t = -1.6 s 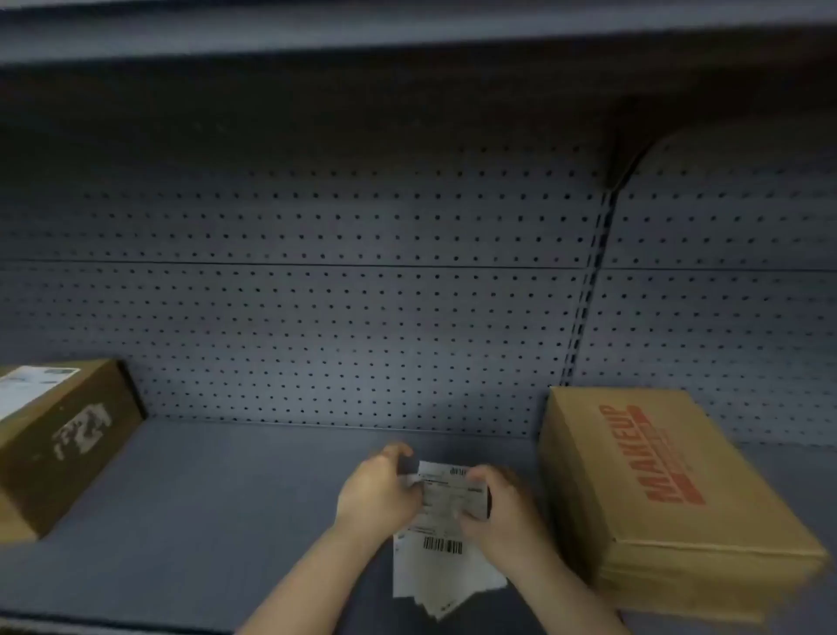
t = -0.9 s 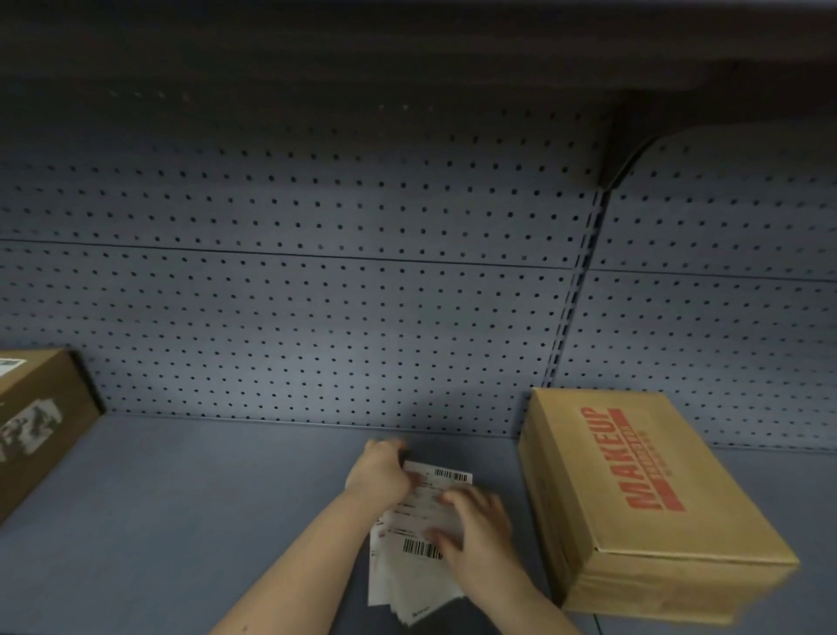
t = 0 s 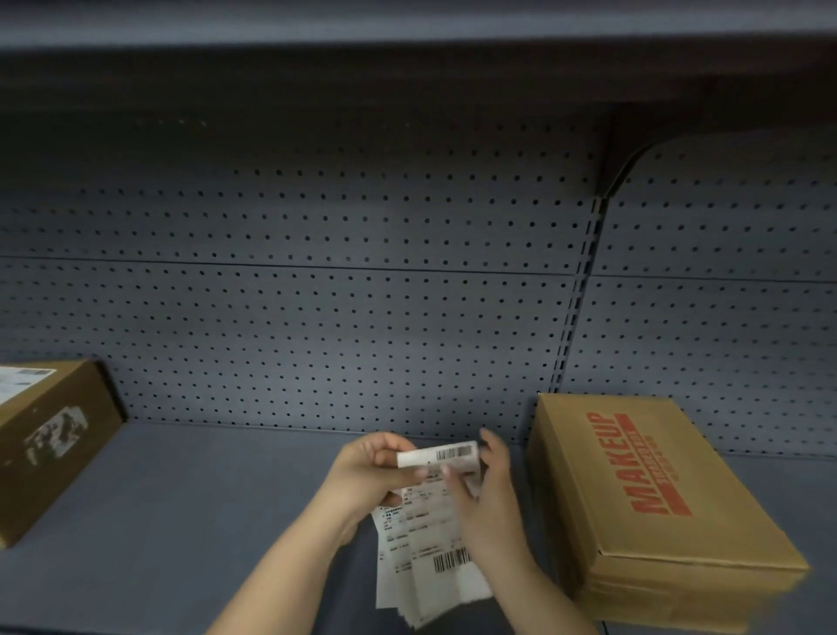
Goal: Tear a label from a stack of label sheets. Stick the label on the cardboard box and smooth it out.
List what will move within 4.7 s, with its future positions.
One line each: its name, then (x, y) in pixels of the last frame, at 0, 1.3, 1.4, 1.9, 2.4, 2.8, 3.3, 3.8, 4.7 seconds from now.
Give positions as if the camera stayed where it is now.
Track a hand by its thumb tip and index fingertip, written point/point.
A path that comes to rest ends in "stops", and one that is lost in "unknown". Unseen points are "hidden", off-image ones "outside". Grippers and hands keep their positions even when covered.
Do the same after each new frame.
white printed shipping label: (441, 515) (464, 544) (475, 543) (475, 478) (570, 395) (565, 427) (559, 394) (646, 402) (649, 455)
translucent white label backing sheet: hidden hidden hidden (452, 457) (412, 485) (532, 562) stops
left hand: (428, 477)/(417, 462) (429, 474)/(444, 481) (436, 474)/(451, 481) (425, 465)/(441, 470) (351, 488)/(334, 499) (428, 449)/(435, 448) (541, 390)/(552, 358) (635, 399)/(639, 375) (631, 429)/(578, 375)
right hand: (445, 465)/(469, 432) (433, 480)/(434, 477) (445, 480)/(445, 475) (495, 448)/(494, 454) (650, 359)/(640, 361) (604, 370)/(592, 375) (611, 337)/(597, 343) (677, 397)/(677, 416) (680, 439)/(712, 468)

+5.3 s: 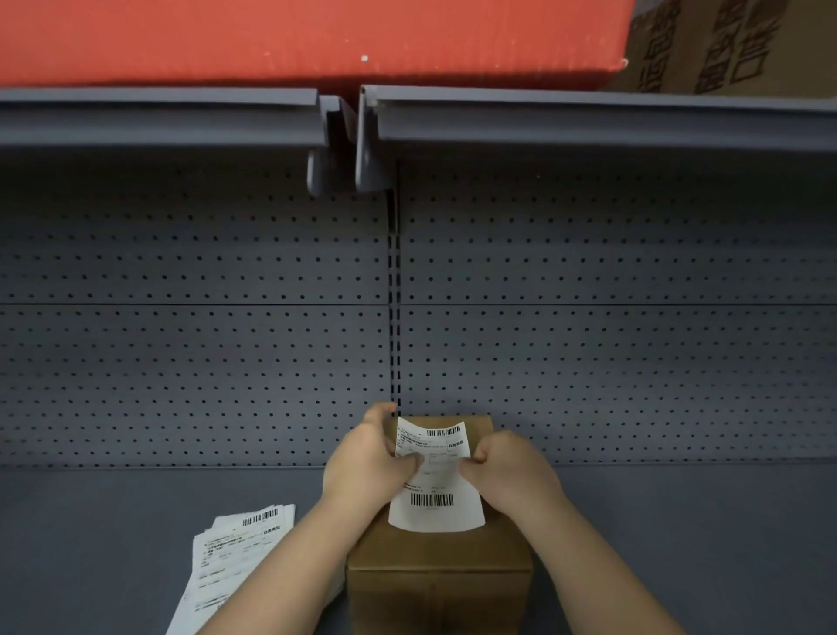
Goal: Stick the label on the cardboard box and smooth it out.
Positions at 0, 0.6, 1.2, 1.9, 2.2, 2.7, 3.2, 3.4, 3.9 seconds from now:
left hand: (419, 452)/(395, 400) (417, 457)/(388, 393) (410, 452)/(386, 404) (388, 475)/(401, 468) (429, 466)/(443, 455) (403, 447)/(415, 434) (391, 440)/(401, 430) (398, 441)/(403, 422) (398, 501)/(409, 489)
right hand: (465, 462)/(488, 481) (464, 461)/(483, 483) (462, 461)/(484, 475) (480, 486)/(479, 473) (431, 462)/(432, 461) (449, 448)/(446, 432) (469, 443)/(465, 436) (466, 433)/(458, 425) (458, 505)/(455, 490)

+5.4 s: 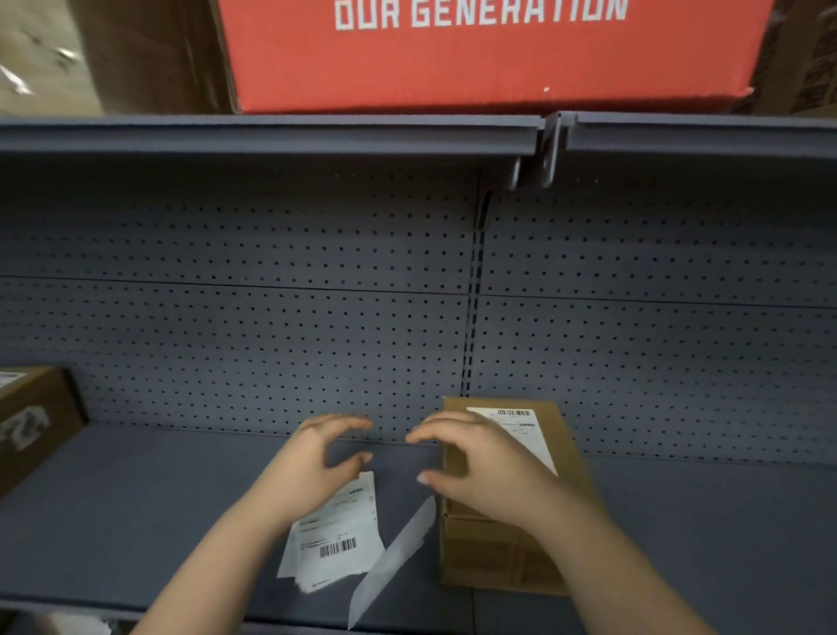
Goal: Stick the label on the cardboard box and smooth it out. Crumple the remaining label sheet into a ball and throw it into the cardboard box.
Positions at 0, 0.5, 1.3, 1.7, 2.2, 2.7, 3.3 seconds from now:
translucent white label backing sheet: (394, 560) (385, 552) (375, 448) (443, 415) outside outside outside
left hand: (370, 457)/(376, 424) (374, 593)/(366, 556) (354, 468)/(354, 449) (441, 422)/(442, 418) outside outside outside
right hand: (417, 471)/(403, 435) (382, 571)/(360, 556) (371, 452)/(344, 438) (465, 427)/(447, 407) outside outside outside

